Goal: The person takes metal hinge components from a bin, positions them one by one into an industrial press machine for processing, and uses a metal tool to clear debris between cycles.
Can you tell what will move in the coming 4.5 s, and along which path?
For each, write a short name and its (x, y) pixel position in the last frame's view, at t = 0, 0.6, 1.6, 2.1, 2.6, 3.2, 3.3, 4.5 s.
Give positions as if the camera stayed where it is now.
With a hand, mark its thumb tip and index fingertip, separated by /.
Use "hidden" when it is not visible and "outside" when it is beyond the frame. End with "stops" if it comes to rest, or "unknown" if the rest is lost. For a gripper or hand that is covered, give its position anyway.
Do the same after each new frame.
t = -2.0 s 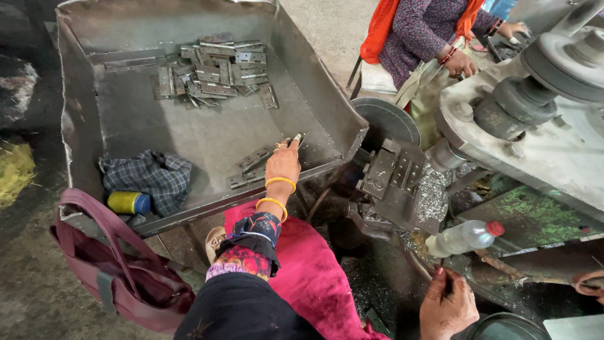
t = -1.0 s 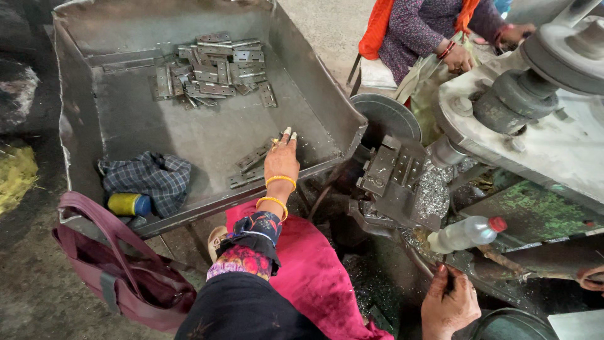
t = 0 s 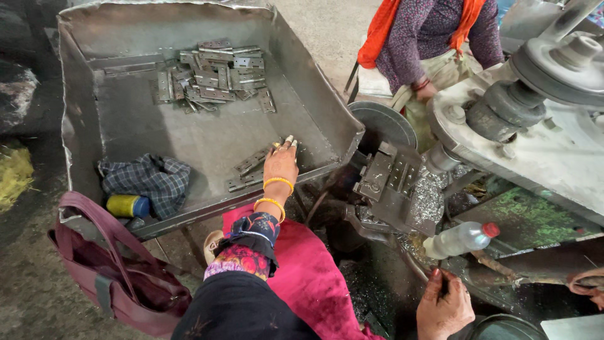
bent metal press lever: (416, 267) (416, 267) (420, 268) (435, 266) (428, 269) (436, 269) (437, 270) (414, 275)
left hand: (292, 160)/(293, 143) (292, 160)/(292, 142) (294, 165)/(293, 145) (294, 170)/(293, 159) (290, 169)/(289, 160) (284, 167)/(284, 161) (287, 167)/(287, 160) (285, 168)/(290, 148)
right hand: (436, 269)/(441, 274) (436, 269)/(441, 273) (437, 269)/(442, 270) (447, 271)/(455, 274) (429, 280)/(441, 285) (444, 277)/(448, 281) (446, 279)/(449, 283) (436, 281)/(440, 282)

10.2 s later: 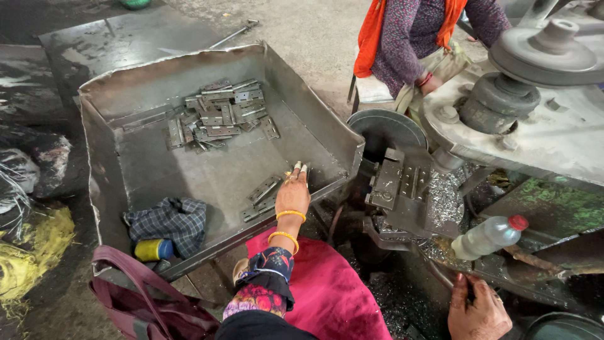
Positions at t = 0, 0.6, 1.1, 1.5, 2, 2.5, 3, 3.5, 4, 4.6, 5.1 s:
bent metal press lever: (441, 277) (442, 275) (449, 281) (457, 285) (459, 284) (457, 266) stops
right hand: (461, 274)/(469, 277) (460, 274)/(466, 280) (478, 297)/(479, 294) (470, 310)/(470, 305) (462, 316)/(465, 312) (485, 310)/(491, 303) (477, 310)/(481, 297) (491, 315)/(500, 292) (471, 311)/(476, 289) (475, 313)/(483, 293) (469, 313)/(477, 290)

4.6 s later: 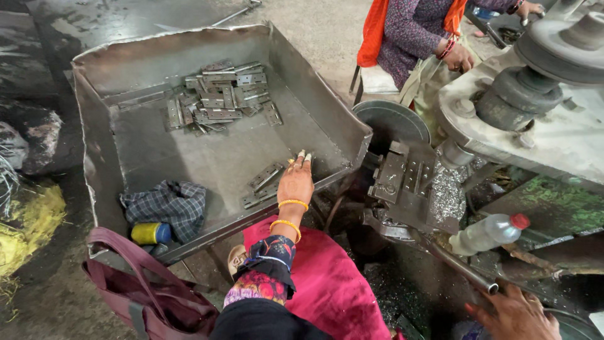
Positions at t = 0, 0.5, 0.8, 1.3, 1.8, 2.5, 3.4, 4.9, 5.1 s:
bent metal press lever: (457, 263) (457, 263) (457, 263) (457, 263) (428, 254) (420, 259) (406, 269) (411, 270) (410, 278)
steel hinge: (304, 160) (304, 160) (302, 160) (298, 160) (369, 174) (402, 189) (405, 176) (404, 168) (409, 166)
left hand: (305, 174)/(306, 156) (305, 172)/(306, 156) (305, 172)/(306, 156) (301, 171)/(302, 159) (355, 201)/(362, 184) (405, 216)/(399, 199) (403, 206)/(396, 189) (404, 192)/(403, 180) (407, 187)/(409, 170)
right hand: (471, 309)/(480, 290) (466, 309)/(475, 287) (475, 312)/(489, 293) (494, 265)/(499, 250) (439, 267)/(450, 266) (423, 278)/(440, 272) (407, 296)/(419, 298) (420, 295)/(431, 287) (410, 299)/(423, 299)

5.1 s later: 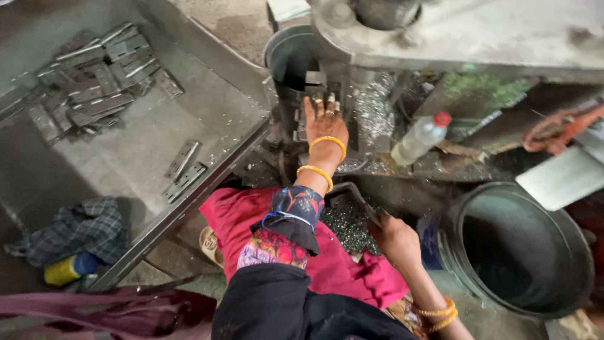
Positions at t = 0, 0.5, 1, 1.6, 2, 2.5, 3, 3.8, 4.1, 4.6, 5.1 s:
bent metal press lever: (365, 206) (363, 202) (371, 190) (369, 190) (364, 189) (364, 192) (363, 195) (363, 198) (360, 212) (359, 209) (359, 202)
steel hinge: (333, 95) (335, 86) (337, 141) (342, 124) (332, 120) (333, 121) (332, 121) (330, 114) (332, 111) (330, 115) (333, 109)
left hand: (337, 120)/(335, 100) (336, 113)/(336, 94) (346, 174)/(340, 152) (351, 142)/(344, 133) (337, 146)/(331, 138) (335, 147)/(329, 131) (336, 143)/(329, 129) (336, 140)/(328, 124) (337, 140)/(329, 124) (330, 137)/(330, 120) (330, 133)/(331, 115)
right hand: (367, 226)/(380, 222) (367, 225)/(379, 225) (378, 189)/(394, 176) (375, 193)/(389, 183) (371, 195)/(384, 183) (366, 205)/(383, 190) (362, 214)/(380, 198) (365, 217)/(383, 211) (363, 235)/(377, 231) (362, 226)/(377, 226) (363, 224)/(382, 215)

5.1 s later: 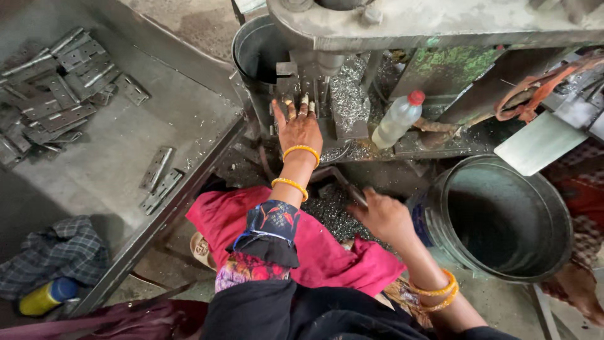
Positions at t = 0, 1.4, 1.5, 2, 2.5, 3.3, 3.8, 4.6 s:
bent metal press lever: (346, 186) (345, 183) (345, 186) (348, 192) (348, 180) (357, 189) (362, 167) (364, 170)
steel hinge: (309, 95) (307, 91) (308, 89) (307, 80) (308, 83) hidden hidden hidden
left hand: (309, 121)/(308, 102) (307, 120)/(303, 109) (306, 118)/(304, 106) (307, 111)/(303, 96) (307, 111)/(306, 97) (259, 140)/(260, 115) (172, 182)/(151, 173) (170, 173)/(147, 176)
right hand: (352, 207)/(370, 196) (353, 205)/(369, 197) (355, 210)/(367, 206) (356, 212)/(368, 203) (350, 197)/(368, 185) (361, 212)/(375, 201) (368, 170)/(377, 173) (368, 173)/(376, 174)

